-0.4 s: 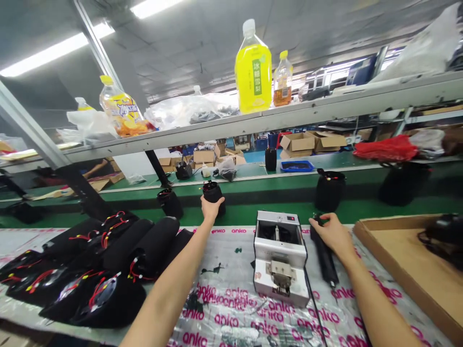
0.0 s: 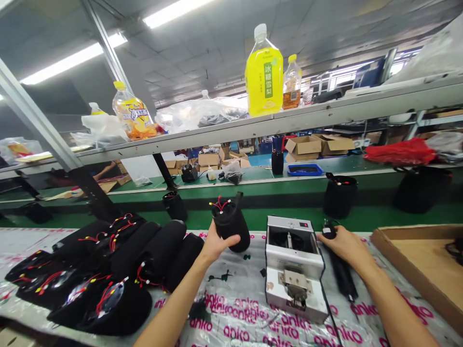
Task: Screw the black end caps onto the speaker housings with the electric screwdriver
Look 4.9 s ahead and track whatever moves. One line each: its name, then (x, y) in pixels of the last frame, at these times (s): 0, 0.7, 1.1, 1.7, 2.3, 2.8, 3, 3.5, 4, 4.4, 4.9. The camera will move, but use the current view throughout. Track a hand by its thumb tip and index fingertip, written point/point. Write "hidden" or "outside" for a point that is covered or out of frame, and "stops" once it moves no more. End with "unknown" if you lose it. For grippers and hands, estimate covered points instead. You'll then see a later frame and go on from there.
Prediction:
black electric screwdriver: (339, 262) (331, 279) (291, 267) (286, 260) (276, 263) (261, 275) (260, 262) (288, 267) (268, 259) (260, 256) (259, 266)
black cylindrical speaker housing: (231, 224) (261, 328) (248, 325) (249, 332) (251, 330) (245, 326) stops
left hand: (241, 236)/(230, 217) outside/(277, 317) (224, 302)/(271, 309) (239, 296)/(274, 309) (240, 284)/(274, 318) (240, 277)/(276, 307) (236, 280)/(271, 310) (239, 279)/(270, 311) (236, 278)/(269, 310) stops
right hand: (318, 232)/(328, 232) (439, 237)/(383, 222) (338, 238)/(346, 236) (334, 256)/(294, 253) (341, 252)/(292, 253) (327, 273)/(270, 266) (336, 244)/(280, 251) (366, 267)/(296, 265) (352, 251)/(275, 254) (341, 234)/(274, 250) unknown

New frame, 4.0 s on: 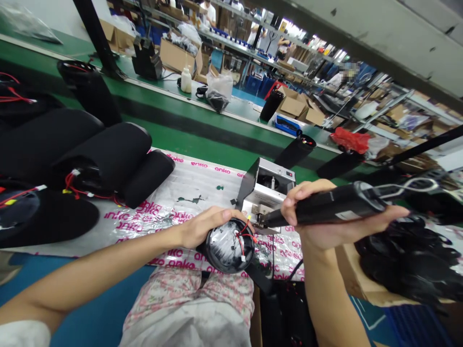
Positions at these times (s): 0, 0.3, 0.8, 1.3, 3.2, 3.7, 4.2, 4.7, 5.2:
black electric screwdriver: (327, 206) (324, 201) (318, 210) (305, 229) hidden hidden (399, 218) (331, 208) hidden
black cylindrical speaker housing: (229, 244) (229, 244) (229, 245) (230, 245) (228, 245) (229, 244) (228, 246) (238, 247) (245, 242)
left hand: (234, 209)/(254, 233) (236, 210)/(254, 234) (235, 208)/(255, 233) (234, 207)/(246, 233) (236, 207)/(233, 235) (235, 212)/(246, 233) (245, 219)/(254, 240) (230, 231)/(243, 217) (243, 220)/(257, 220)
right hand: (428, 215)/(299, 197) (416, 196)/(298, 193) unknown

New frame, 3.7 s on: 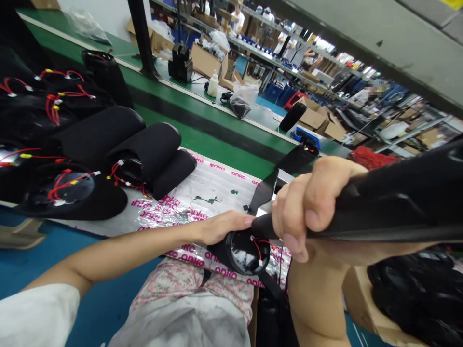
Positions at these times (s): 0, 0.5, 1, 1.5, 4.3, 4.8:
black electric screwdriver: (354, 210) (435, 255) (356, 232) hidden (389, 317) (398, 324)
black cylindrical speaker housing: (246, 250) (245, 251) (253, 253) (260, 250) stops
left hand: (257, 220)/(261, 242) (265, 228)/(269, 250) (248, 237)/(259, 225) (262, 229)/(272, 230) (269, 288)/(254, 222) (270, 290)/(255, 222)

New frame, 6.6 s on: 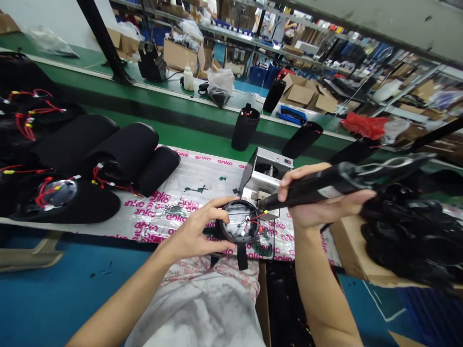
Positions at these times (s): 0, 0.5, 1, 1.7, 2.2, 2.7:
black electric screwdriver: (313, 189) (308, 201) (298, 226) (286, 212) (338, 190) (306, 183)
black cylindrical speaker housing: (238, 222) (239, 222) (235, 222) (233, 222) (230, 223) (225, 204)
left hand: (235, 248)/(229, 225) (239, 251)/(230, 225) (239, 249)/(232, 225) (240, 250)/(232, 225) (239, 250)/(230, 223) (224, 216)/(205, 195)

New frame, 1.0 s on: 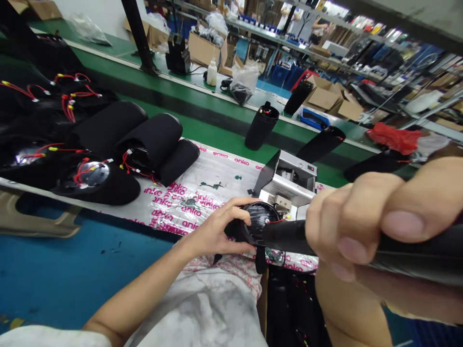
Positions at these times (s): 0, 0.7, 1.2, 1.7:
black electric screwdriver: (369, 246) (360, 229) (425, 212) (326, 192)
black cylindrical speaker housing: (253, 224) (251, 223) (248, 224) (245, 204)
left hand: (256, 252)/(251, 227) (256, 253)/(251, 226) (255, 253)/(248, 224) (243, 216)/(226, 193)

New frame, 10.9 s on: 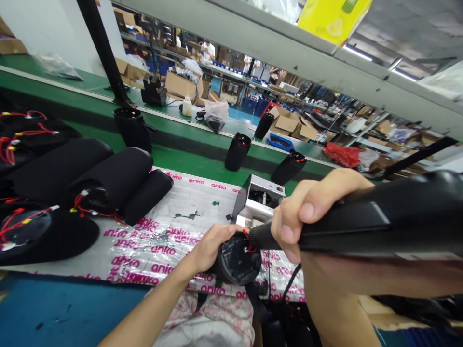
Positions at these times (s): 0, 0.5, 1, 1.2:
black electric screwdriver: hidden (346, 223) (324, 201) (324, 199)
left hand: (239, 222)/(252, 241) (238, 221)/(247, 248) (238, 224)/(248, 246) (239, 224)/(245, 254)

